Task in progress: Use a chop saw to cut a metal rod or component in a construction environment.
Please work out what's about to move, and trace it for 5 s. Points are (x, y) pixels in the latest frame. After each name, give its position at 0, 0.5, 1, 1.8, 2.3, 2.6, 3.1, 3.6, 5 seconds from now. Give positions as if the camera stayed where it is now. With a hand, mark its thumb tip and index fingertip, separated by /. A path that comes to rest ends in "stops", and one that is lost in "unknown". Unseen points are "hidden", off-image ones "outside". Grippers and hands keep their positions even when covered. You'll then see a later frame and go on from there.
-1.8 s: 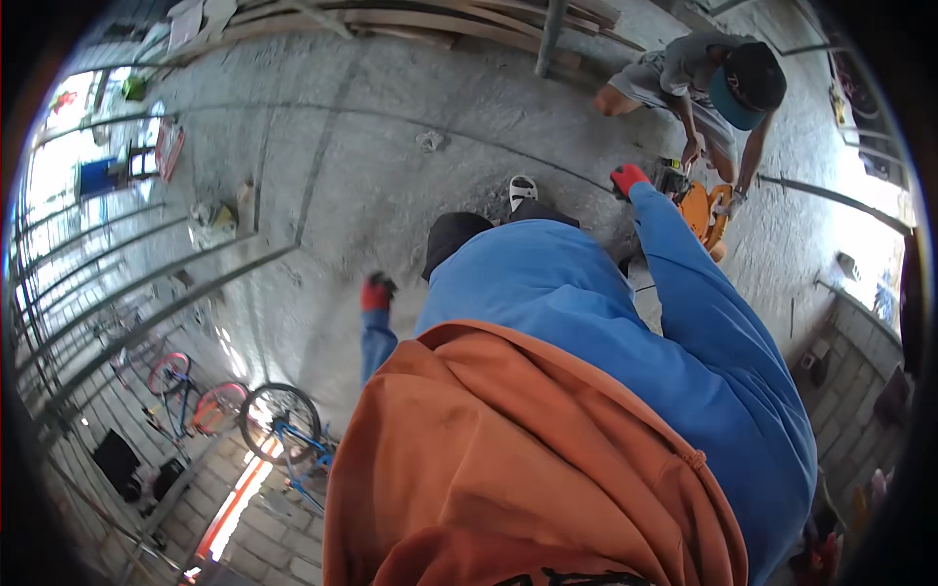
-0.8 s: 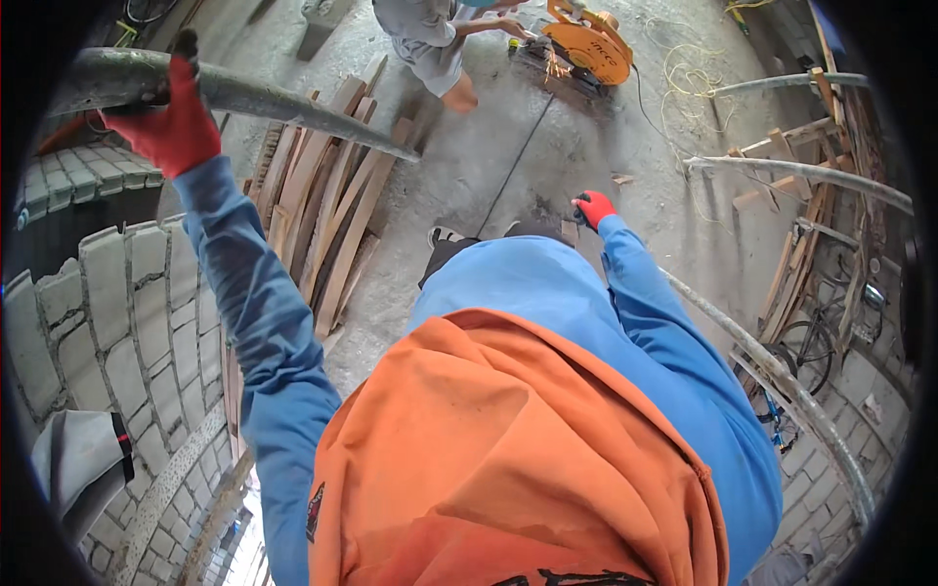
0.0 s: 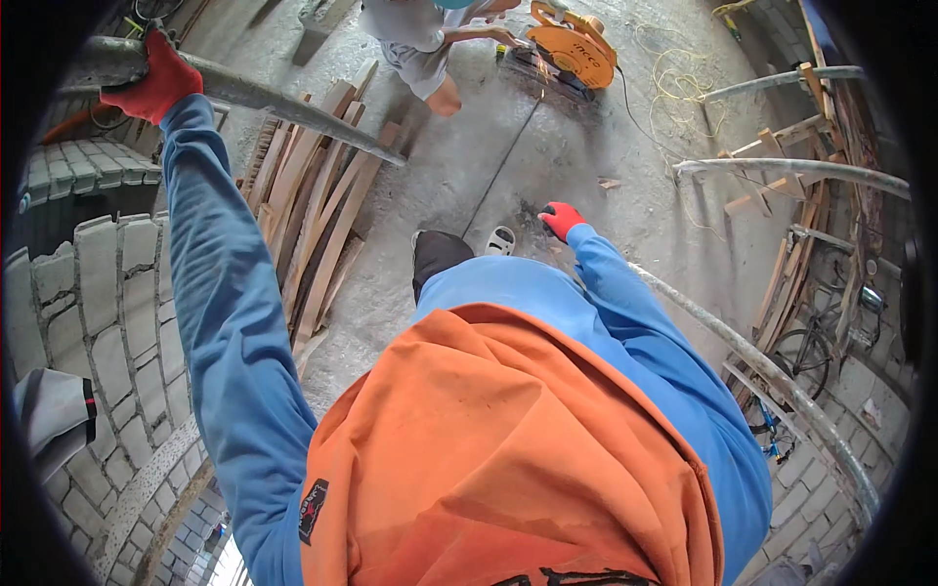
wooden-handled knife: hidden hidden hidden (516, 81) (516, 81) (516, 81) (516, 81) (514, 66) (547, 125)
right hand: (539, 217)/(547, 218) (538, 227)/(545, 226) (542, 226)/(549, 228) (538, 225)/(544, 224) (534, 228)/(541, 232) (528, 223)/(535, 222) (530, 138)/(542, 145) (529, 106)/(537, 118) (592, 187)/(543, 175)

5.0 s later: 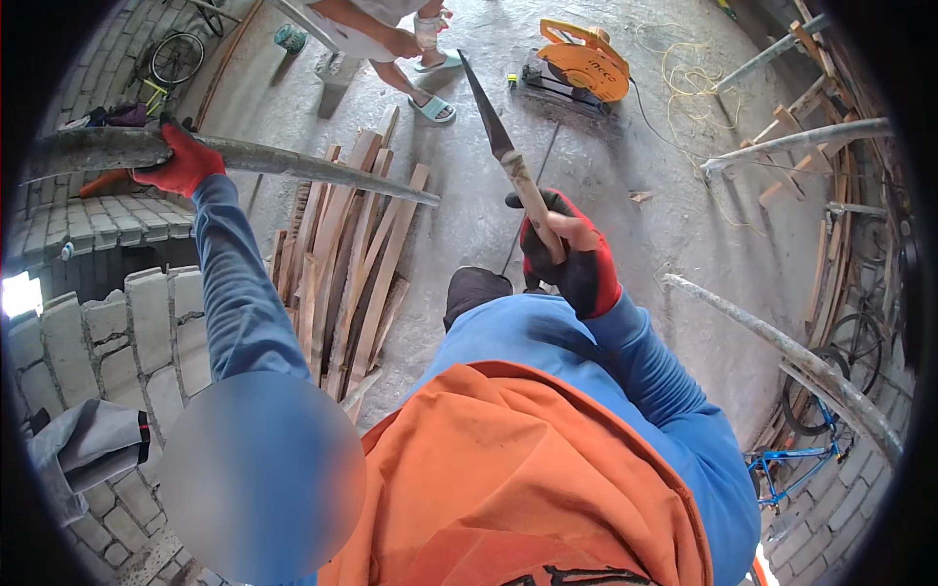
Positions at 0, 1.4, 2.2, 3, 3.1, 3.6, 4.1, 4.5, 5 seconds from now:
wooden-handled knife: (510, 158) (439, 192) (428, 188) (417, 184) (416, 183) (326, 181) (306, 189) stops
left hand: (172, 120)/(140, 150) (170, 125)/(139, 152) (170, 126)/(139, 152) (170, 125)/(142, 146) (170, 125)/(142, 146) (154, 140)/(158, 133) (166, 130)/(143, 147) (164, 132)/(138, 156) (163, 131)/(134, 160)
right hand: (568, 209)/(523, 206) (490, 216)/(480, 218) (492, 207)/(464, 230) (492, 199)/(461, 237) (490, 197)/(460, 238) (394, 208)/(394, 199) (358, 216)/(364, 200) (362, 208)/(372, 195) (342, 215)/(350, 211)

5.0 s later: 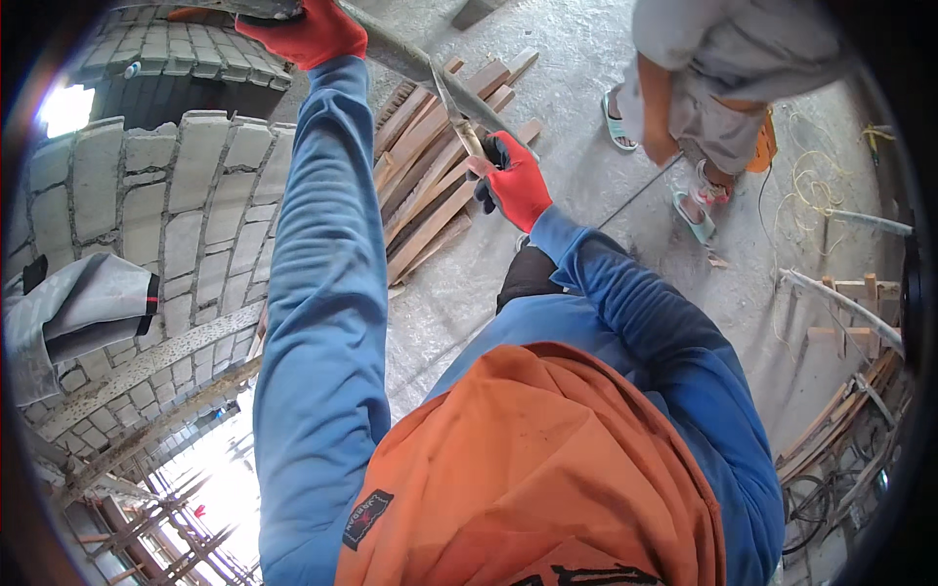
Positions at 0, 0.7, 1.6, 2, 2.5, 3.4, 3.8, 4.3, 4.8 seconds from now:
wooden-handled knife: (459, 123) (487, 123) (531, 127) (556, 130) (500, 165) (602, 176) (626, 236) (518, 162) (488, 91)
left hand: outside/(244, 1) outside/(244, 3) outside/(244, 2) outside/(236, 13) outside outside/(249, 1) outside (319, 18)/(257, 20) (406, 271)/(402, 268)
right hand: (470, 160)/(479, 159) (513, 137)/(513, 145) unknown

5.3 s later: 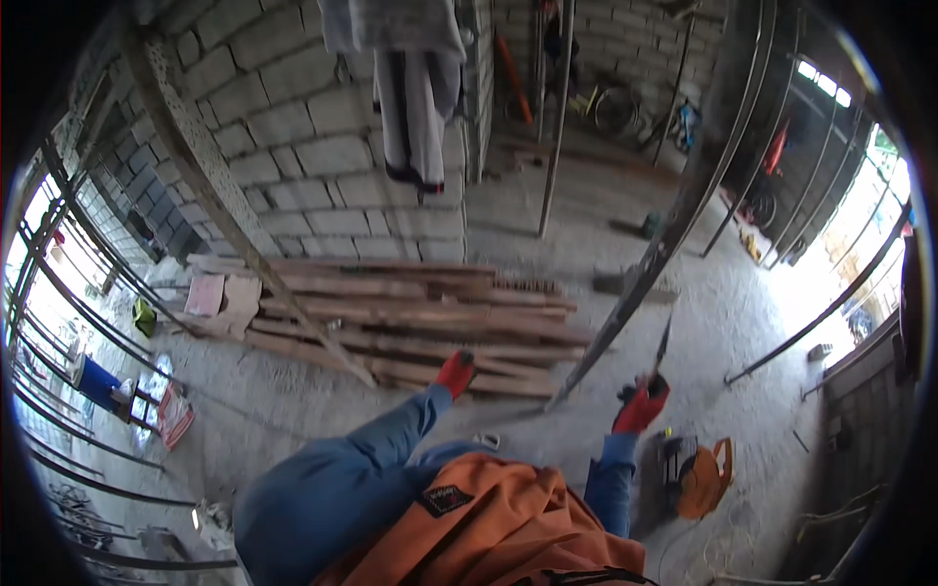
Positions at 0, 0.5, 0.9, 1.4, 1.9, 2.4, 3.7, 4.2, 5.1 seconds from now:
wooden-handled knife: (658, 359) (604, 391) (611, 420) (621, 409) (637, 363) (628, 358) (640, 459) (668, 487) (719, 477)
left hand: (471, 362)/(470, 359) (525, 346)/(537, 340) (564, 341)/(570, 327) (575, 348)/(581, 331) (534, 344)/(541, 326) (538, 347)/(547, 330) (632, 468)/(628, 467) (654, 495)/(651, 489) (714, 440)/(713, 445)
right hand: (645, 376)/(652, 375) (605, 423)/(603, 411) (609, 450)/(607, 436) (611, 435)/(628, 425) (633, 380)/(646, 373) (631, 380)/(641, 371) (634, 483)/(614, 477) (663, 513)/(647, 508) (715, 487)/(705, 475)

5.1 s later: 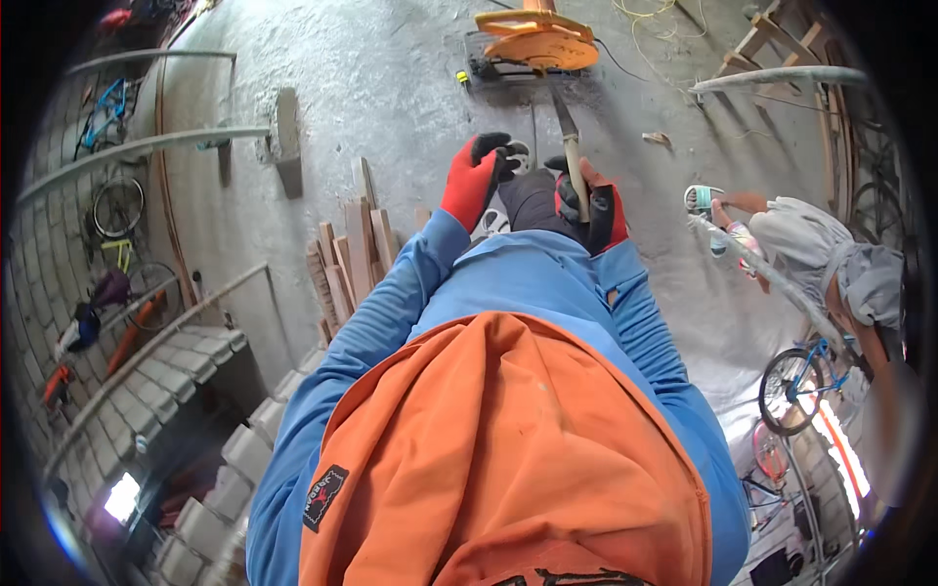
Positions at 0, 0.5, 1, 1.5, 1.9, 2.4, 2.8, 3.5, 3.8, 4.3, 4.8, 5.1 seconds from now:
wooden-handled knife: (570, 141) (507, 2) outside (385, 8) (391, 86) (439, 107) (473, 88) (480, 72) (480, 72) (478, 71) stops
left hand: (497, 147)/(505, 137) (460, 38)/(474, 38) (436, 48)/(440, 55) (334, 98)/(336, 104) (359, 68)/(363, 71) (538, 26)/(540, 28) (526, 22)/(529, 23) (522, 26)/(527, 23) (532, 21)/(534, 24) stops
right hand: (590, 159)/(560, 167) (525, 15)/(500, 32) outside (361, 10)/(368, 21) (375, 90)/(378, 94) (432, 106)/(431, 106) (467, 88)/(460, 87) (472, 70)/(471, 71) (472, 72)/(472, 73) (469, 72)/(469, 73) (467, 70)/(466, 71) (463, 66)/(462, 67)

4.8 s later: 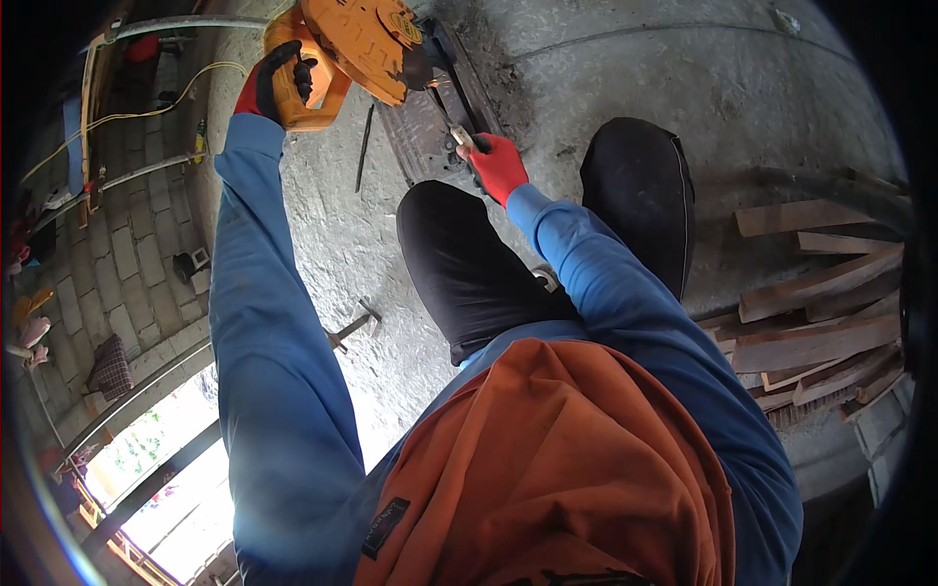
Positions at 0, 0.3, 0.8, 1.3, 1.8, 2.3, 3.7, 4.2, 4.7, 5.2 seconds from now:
wooden-handled knife: (456, 130) (450, 136) (485, 116) (549, 162) (565, 176) (545, 184) (472, 128) (464, 128) stops
orange chop saw: (368, 57) (368, 59) (366, 58) (367, 52) (389, 46) (369, 50) (364, 60) stops
left hand: (294, 46)/(305, 55) (294, 48)/(311, 58) (295, 45)/(308, 53) (304, 41)/(315, 40) (330, 26)/(339, 18) (304, 46)/(320, 46) (292, 48)/(303, 52) stops
right hand: (460, 149)/(466, 155) (453, 155)/(456, 160) (486, 132)/(484, 139) (578, 190)/(538, 194) (580, 210)/(564, 203) (553, 225)/(561, 192) (477, 141)/(479, 154) (469, 142)/(477, 160) (465, 146)/(473, 159) (462, 149)/(468, 159)

